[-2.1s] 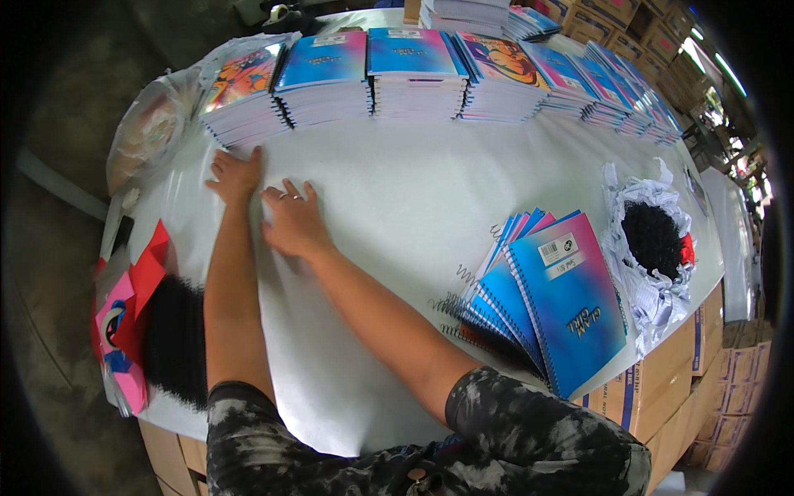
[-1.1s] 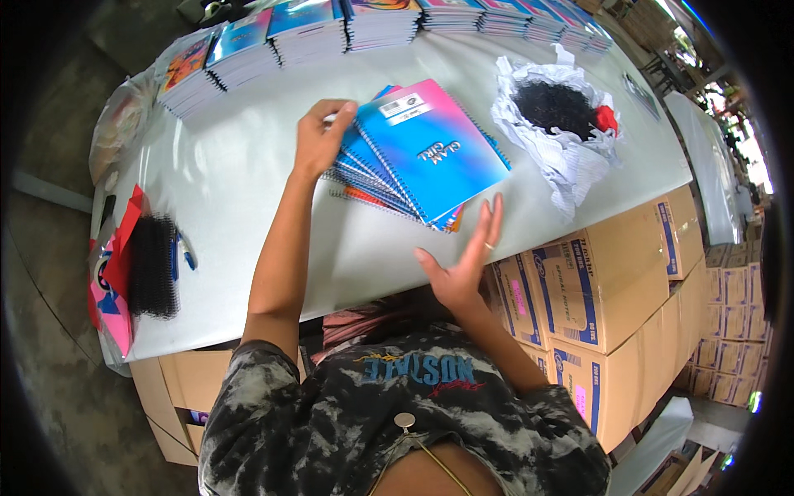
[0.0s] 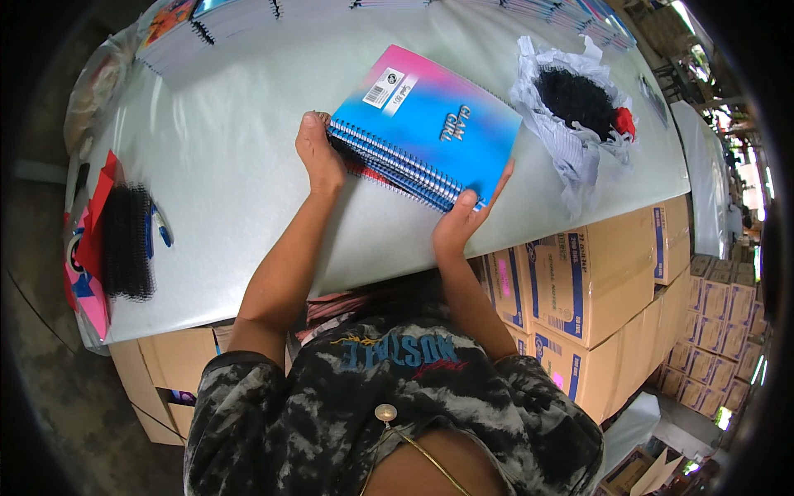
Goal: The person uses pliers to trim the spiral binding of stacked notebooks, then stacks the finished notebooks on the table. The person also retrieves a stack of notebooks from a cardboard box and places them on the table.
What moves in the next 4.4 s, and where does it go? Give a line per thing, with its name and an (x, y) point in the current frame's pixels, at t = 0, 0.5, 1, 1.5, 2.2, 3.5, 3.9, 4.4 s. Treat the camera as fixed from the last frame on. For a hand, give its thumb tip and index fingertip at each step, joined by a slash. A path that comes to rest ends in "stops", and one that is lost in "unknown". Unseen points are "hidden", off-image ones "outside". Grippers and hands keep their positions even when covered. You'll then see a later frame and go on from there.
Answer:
stack of blue and pink spiral notebooks: (424, 128) (426, 125) (430, 125) (435, 127) (431, 131) (447, 140) (439, 157) (439, 157)
blue-handled pliers: (155, 226) (155, 226) (155, 226) (155, 226) (155, 226) (155, 226) (151, 227) (200, 199)
left hand: (306, 111)/(328, 131) (313, 120)/(338, 137) (314, 121)/(339, 145) (315, 120)/(343, 146) (315, 121)/(327, 148) (340, 116)/(366, 119) (182, 219)/(165, 227) (211, 204)/(200, 201)
right hand: (468, 186)/(510, 161) (502, 185)/(513, 153) (437, 206)/(496, 171) (447, 211)/(480, 187) (453, 208)/(505, 186) (512, 224)/(523, 182) (590, 192)/(613, 143) (322, 162)/(327, 127)

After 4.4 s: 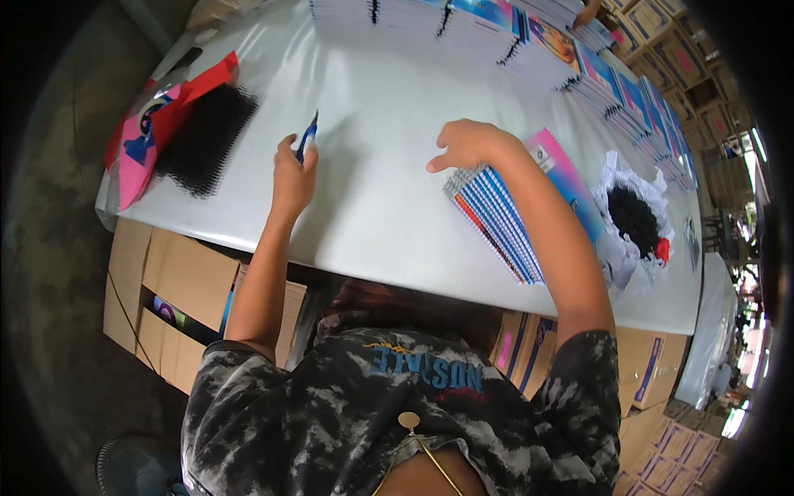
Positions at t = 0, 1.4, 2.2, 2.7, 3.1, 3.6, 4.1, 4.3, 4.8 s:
stack of blue and pink spiral notebooks: (521, 213) (533, 202) stops
blue-handled pliers: (306, 140) (449, 227) (450, 226) (449, 225) (445, 227) (453, 227) stops
left hand: (314, 150)/(302, 142) (445, 207)/(465, 230) (449, 200)/(470, 228) (447, 195)/(469, 225) (449, 198)/(463, 227) (451, 197)/(473, 227) (452, 196)/(470, 225) stops
right hand: (436, 169)/(447, 144) (443, 189)/(450, 177) (447, 188)/(450, 176) (446, 188)/(449, 175) (454, 183)/(450, 178) (459, 177)/(457, 171) (450, 177)/(453, 166) stops

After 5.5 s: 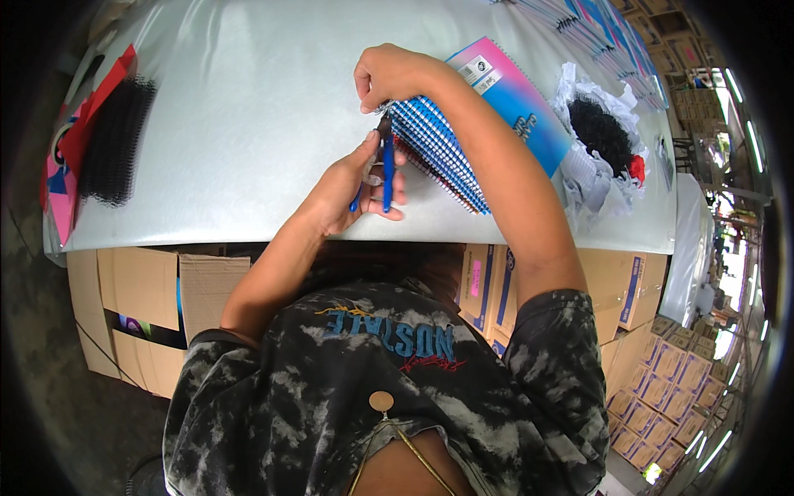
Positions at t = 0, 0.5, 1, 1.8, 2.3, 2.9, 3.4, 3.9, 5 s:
stack of blue and pink spiral notebooks: (479, 126) (480, 125) (482, 123) (483, 124) (484, 123) (512, 134) (512, 134) (502, 133) (488, 133)
blue-handled pliers: (378, 165) (386, 159) (386, 154) (391, 147) (398, 145) (331, 154) (344, 149) (395, 147) (386, 117)
bunch of black spiral clippings: hidden (380, 106) (376, 101) (367, 85) (362, 83) outside hidden hidden hidden
left hand: (366, 131)/(403, 159) (374, 122)/(409, 154) (376, 114)/(412, 150) (378, 107)/(422, 143) (386, 104)/(428, 142) (321, 126)/(362, 144) (328, 122)/(366, 141) (374, 114)/(430, 146) (377, 114)/(388, 145)
right hand: (366, 110)/(369, 97) (366, 110)/(369, 97) (361, 107)/(364, 93) (340, 86)/(350, 80) (337, 82)/(347, 76) outside (651, 126)/(648, 123) (420, 98)/(405, 67) (412, 113)/(401, 82)

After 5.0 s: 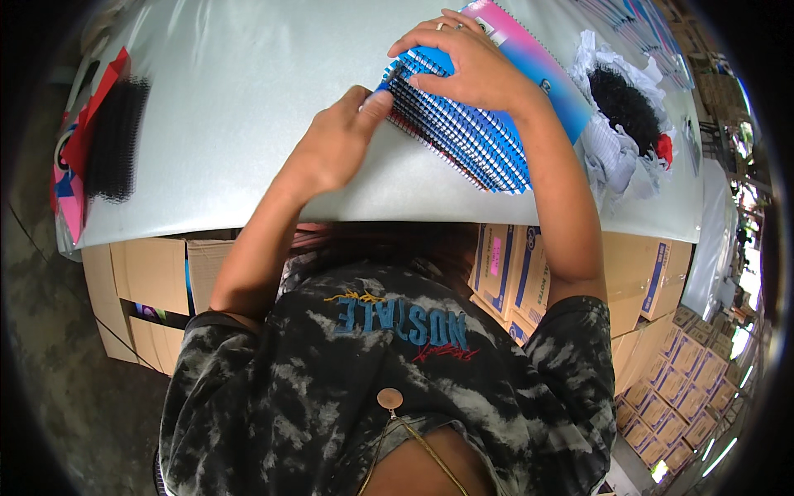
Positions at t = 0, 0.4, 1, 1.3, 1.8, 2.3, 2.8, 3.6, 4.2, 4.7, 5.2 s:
blue-handled pliers: (382, 91) (358, 122) (378, 106) (368, 131) (372, 134) (370, 136) (363, 140) (367, 114) (361, 110) (344, 142) (290, 115)
left hand: (370, 87)/(387, 119) (342, 86)/(393, 123) (382, 108)/(380, 122) (346, 95)/(409, 124) (366, 103)/(395, 131) (358, 101)/(399, 133) (353, 105)/(392, 138) (363, 118)/(359, 143) (370, 114)/(350, 134) (340, 114)/(361, 144) (293, 136)/(277, 110)

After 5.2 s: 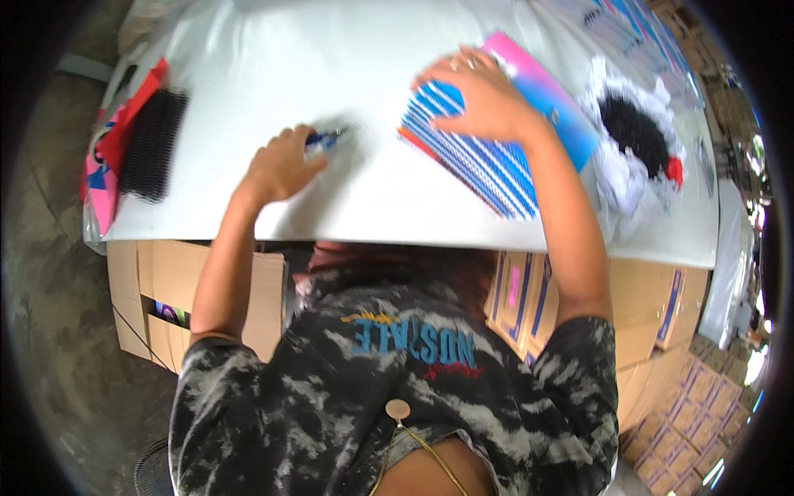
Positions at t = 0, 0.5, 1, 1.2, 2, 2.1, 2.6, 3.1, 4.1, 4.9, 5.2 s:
stack of blue and pink spiral notebooks: (502, 126) (511, 124) (517, 132) (515, 131) (369, 96) (343, 91) (317, 96) (299, 65) (249, 28) (199, 36) (198, 31)
blue-handled pliers: (321, 139) (322, 157) (322, 157) (325, 157) (223, 156) stops
left hand: (325, 158)/(310, 133) (257, 116)/(235, 97) (188, 115)/(166, 105) (299, 120)/(279, 89) (286, 137)/(297, 114) (262, 139)/(274, 116) (282, 188)/(262, 152) (284, 139)/(262, 112) (261, 88)/(207, 90) (235, 41)/(193, 75) (228, 39)/(190, 69)
right hand: (435, 119)/(420, 86) (566, 69)/(546, 29) (577, 114)/(562, 120) (573, 116)/(557, 122) (423, 110)/(405, 126) (394, 103)/(378, 121) (371, 172)/(379, 111) (349, 121)/(356, 76) (289, 60)/(293, 39) (238, 52)/(240, 27) (241, 44)/(247, 21)

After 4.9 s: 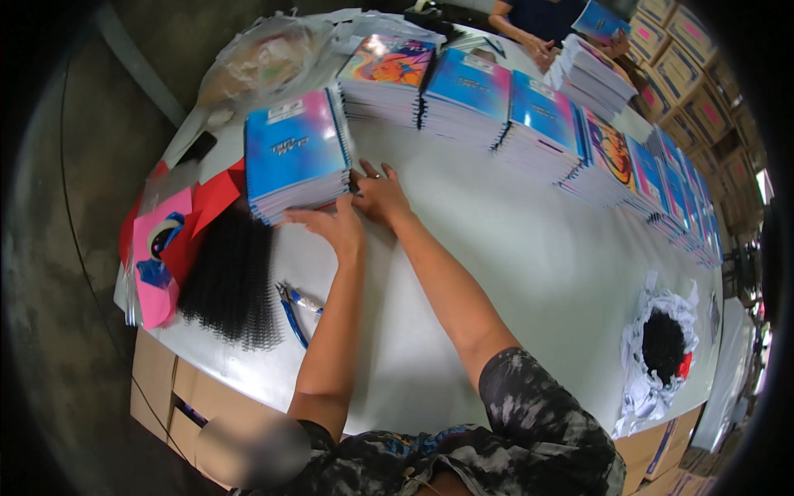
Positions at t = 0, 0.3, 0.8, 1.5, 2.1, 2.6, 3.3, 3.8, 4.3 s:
stack of blue and pink spiral notebooks: (298, 151) (298, 145) (290, 133) (294, 124) (295, 105) (298, 91) (303, 77) stops
left hand: (346, 194)/(288, 208) (342, 191)/(286, 199) (314, 165)/(270, 174) (279, 145)/(252, 171) (275, 120)/(254, 144) (282, 101)/(258, 133) (280, 82)/(265, 108) (274, 100)/(265, 118) (288, 89)/(272, 105)
right hand: (342, 200)/(346, 164) (346, 191)/(356, 160) (345, 193)/(343, 156) (333, 174)/(333, 119) (326, 167)/(330, 125) (329, 166)/(328, 129) (333, 176)/(329, 133) (326, 155)/(327, 131) (321, 144)/(322, 122)

